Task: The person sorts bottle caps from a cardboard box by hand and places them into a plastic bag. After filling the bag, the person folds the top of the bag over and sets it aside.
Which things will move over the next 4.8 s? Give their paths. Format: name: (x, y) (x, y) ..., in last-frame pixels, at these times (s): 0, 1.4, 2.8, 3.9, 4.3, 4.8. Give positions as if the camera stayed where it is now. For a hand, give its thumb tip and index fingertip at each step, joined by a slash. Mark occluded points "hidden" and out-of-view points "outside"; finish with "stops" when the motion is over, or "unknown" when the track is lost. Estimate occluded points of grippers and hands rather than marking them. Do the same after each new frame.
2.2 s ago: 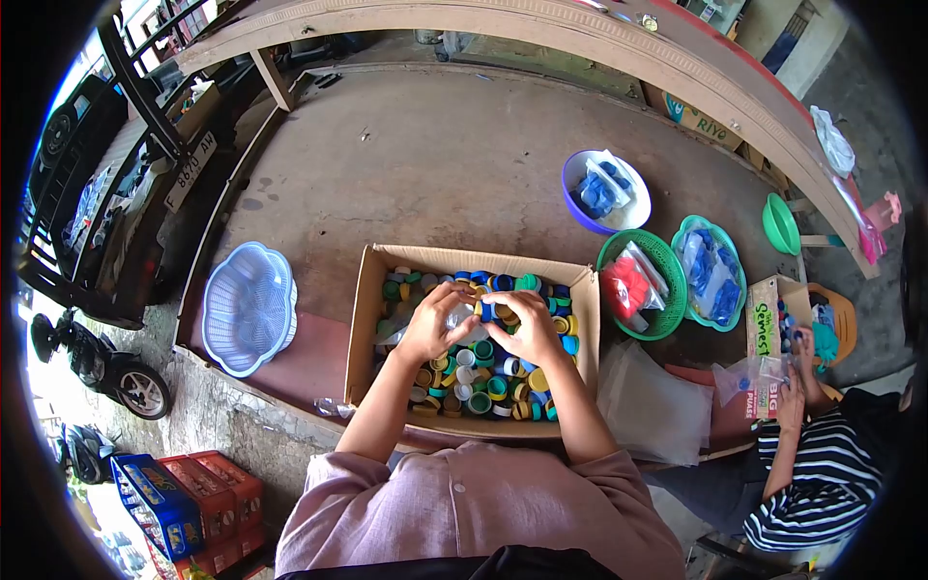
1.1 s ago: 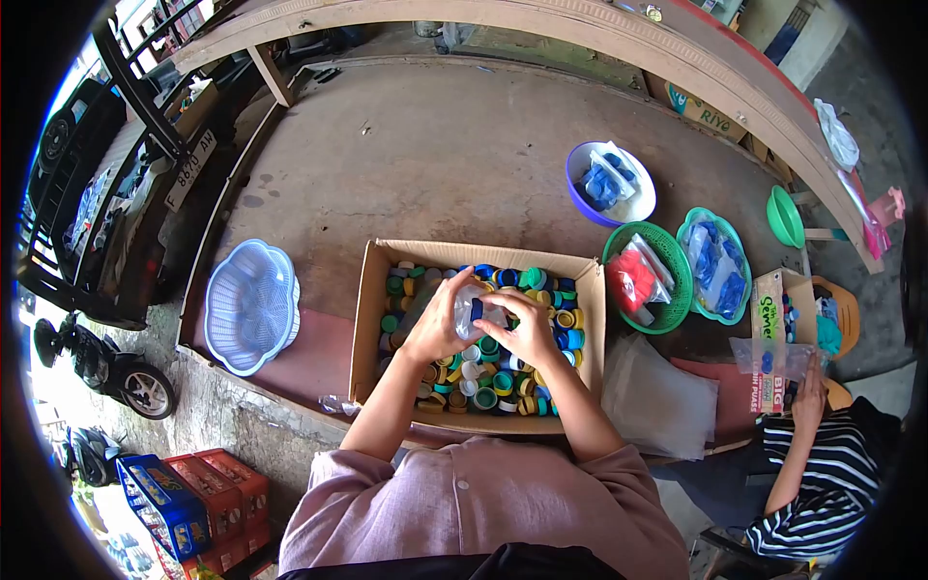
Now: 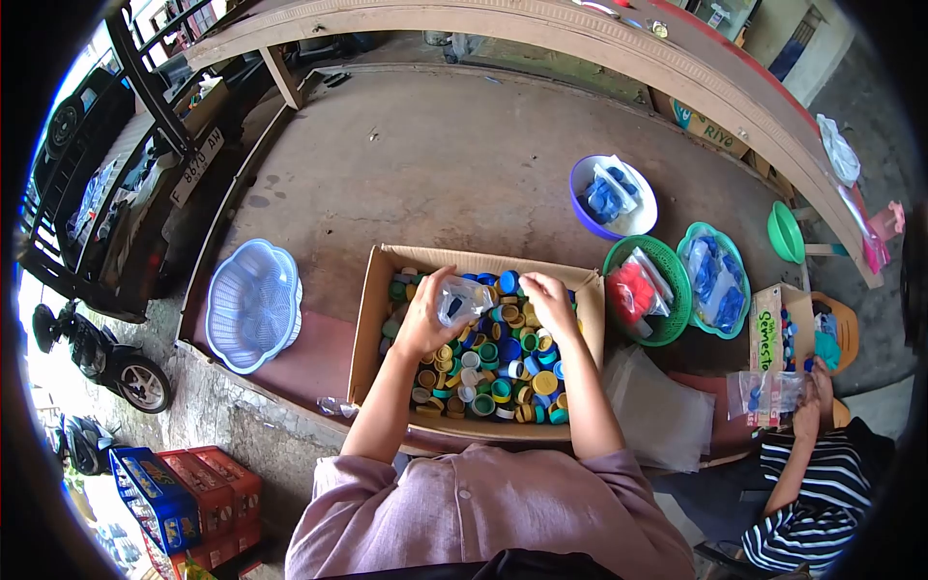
small clear plastic bag: (461, 300) (453, 299) (440, 291) stops
left hand: (469, 315)/(451, 261) (460, 310)/(439, 262) (456, 300)/(413, 254) (457, 302)/(427, 261) (454, 296)/(419, 256) (454, 299)/(419, 257)
right hand: (519, 274)/(514, 281) (496, 311)/(498, 284) (503, 321)/(502, 308) (506, 317)/(520, 284) (465, 354)/(467, 334) (494, 310)/(490, 292)

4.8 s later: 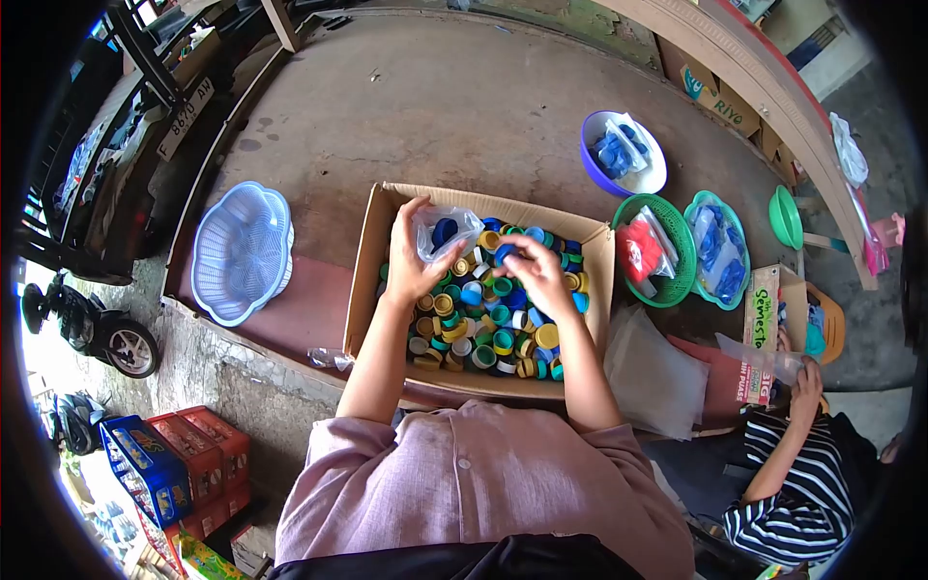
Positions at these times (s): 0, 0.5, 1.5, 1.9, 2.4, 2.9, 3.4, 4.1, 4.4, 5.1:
small clear plastic bag: (445, 232) (446, 234) (490, 275) (477, 266) (448, 249) (410, 226) (417, 227) stops
blue bottle cap: (505, 255) (526, 247) (538, 232) hidden hidden hidden hidden hidden hidden hidden
left hand: (462, 242)/(425, 196) (464, 242)/(428, 197) (501, 294)/(499, 230) (493, 282)/(479, 215) (472, 266)/(435, 197) (430, 232)/(394, 196) (436, 232)/(403, 195) (437, 233)/(406, 197) stops
right hand: (503, 255)/(499, 236) (514, 248)/(521, 230) (531, 235)/(544, 219) (475, 275)/(477, 257) (453, 242)/(457, 232) (453, 298)/(446, 288) (463, 301)/(467, 291) (458, 291)/(464, 268) (464, 286)/(470, 262) (475, 212)/(481, 202)

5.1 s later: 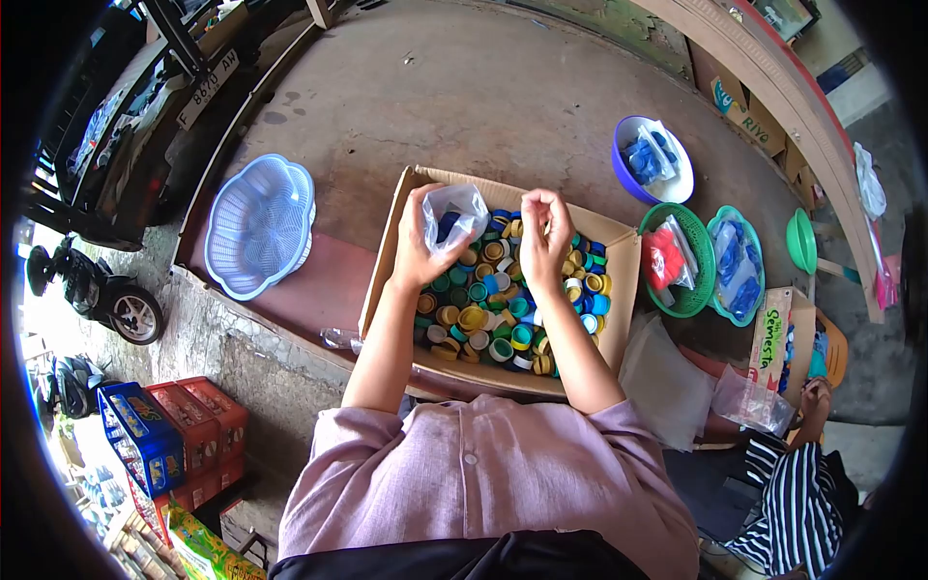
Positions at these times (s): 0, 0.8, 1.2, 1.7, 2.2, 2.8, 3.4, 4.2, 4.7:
small clear plastic bag: (454, 217) (450, 212) (443, 209) (444, 210) (445, 210) (445, 211) (505, 272) (488, 242) (410, 202)
left hand: (471, 229)/(441, 183) (469, 223)/(439, 182) (460, 215)/(428, 179) (463, 217)/(432, 180) (462, 216)/(431, 178) (464, 217)/(435, 181) (502, 293)/(513, 214) (496, 255)/(481, 188) (424, 202)/(374, 170)
right hand: (510, 204)/(516, 195) (496, 268)/(493, 254) (487, 268)/(491, 246) (514, 257)/(506, 237) (500, 263)/(490, 244) (520, 221)/(508, 207) (516, 231)/(517, 208) (510, 247)/(515, 222) (464, 286)/(471, 260)

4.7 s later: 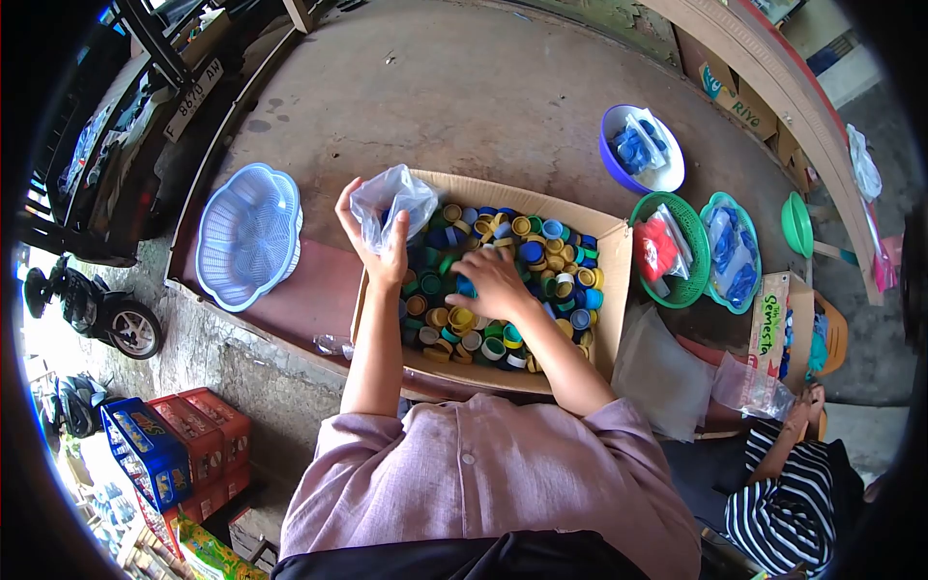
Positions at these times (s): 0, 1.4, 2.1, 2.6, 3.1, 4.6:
small clear plastic bag: (392, 206) (404, 206) (418, 210) (447, 223) (433, 217) (443, 221)
blue bottle cap: hidden hidden (533, 282) (527, 255) hidden hidden
left hand: (406, 205)/(354, 176) (418, 207)/(375, 176) (432, 211)/(396, 179) (461, 234)/(433, 189) (448, 219)/(413, 180) (455, 226)/(422, 182)
right hand: (454, 286)/(459, 259) (507, 245)/(526, 228) (536, 288)/(545, 271) (521, 271)/(538, 235) (495, 210)/(492, 198) (592, 258)/(593, 250)

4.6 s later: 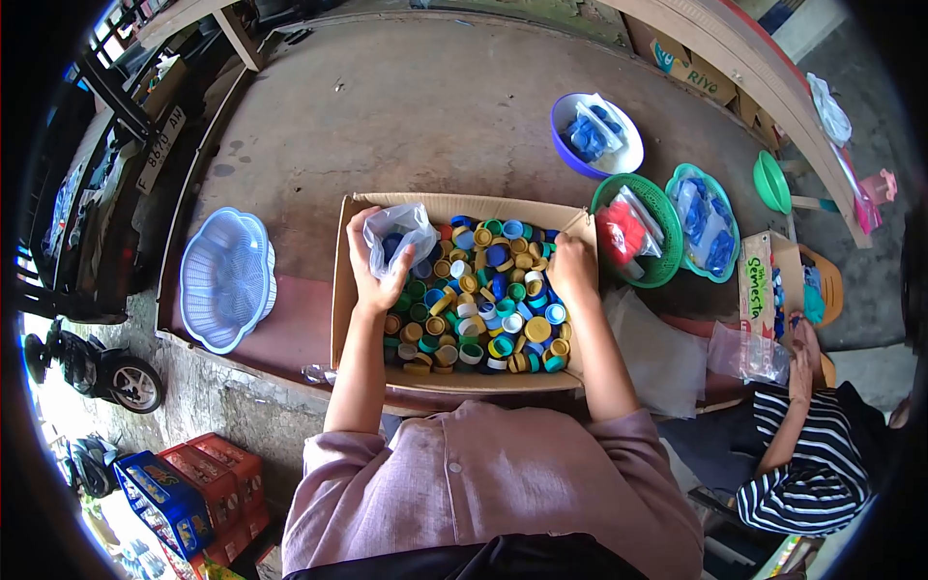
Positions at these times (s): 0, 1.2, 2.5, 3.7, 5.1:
small clear plastic bag: (399, 239) (417, 244) (443, 271) (443, 271) (474, 276)
blue bottle cap: hidden (545, 259) (449, 258) (452, 261) hidden
left hand: (410, 242)/(373, 205) (429, 252)/(401, 211) (459, 279)/(448, 231) (463, 274)/(455, 239) (475, 291)/(469, 245)
right hand: (558, 251)/(558, 244) (552, 257)/(558, 238) (446, 261)/(454, 232) (464, 264)/(462, 240) (542, 262)/(530, 249)

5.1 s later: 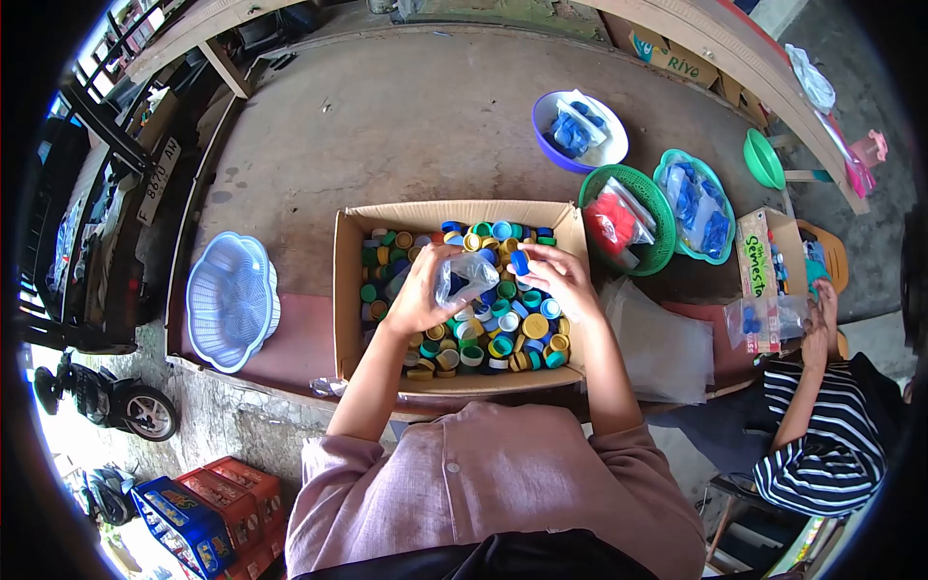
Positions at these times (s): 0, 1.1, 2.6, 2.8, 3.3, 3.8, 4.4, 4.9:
small clear plastic bag: (465, 278) (451, 270) (455, 294) (447, 290) (459, 280) (452, 270) (457, 274) (448, 282)
blue bottle cap: hidden hidden hidden hidden hidden (540, 263) (493, 266) (471, 272)
left hand: (469, 293)/(458, 248) (460, 283)/(435, 238) (476, 298)/(470, 263) (476, 296)/(465, 261) (470, 297)/(463, 252) (470, 286)/(443, 229) (474, 294)/(445, 232) (472, 290)/(457, 243)
right hand: (531, 259)/(519, 247) (551, 280)/(550, 274) (480, 284)/(480, 264) (489, 279)/(492, 264) (459, 287)/(462, 281) (539, 270)/(549, 261) (493, 275)/(498, 246) (465, 284)/(466, 247)

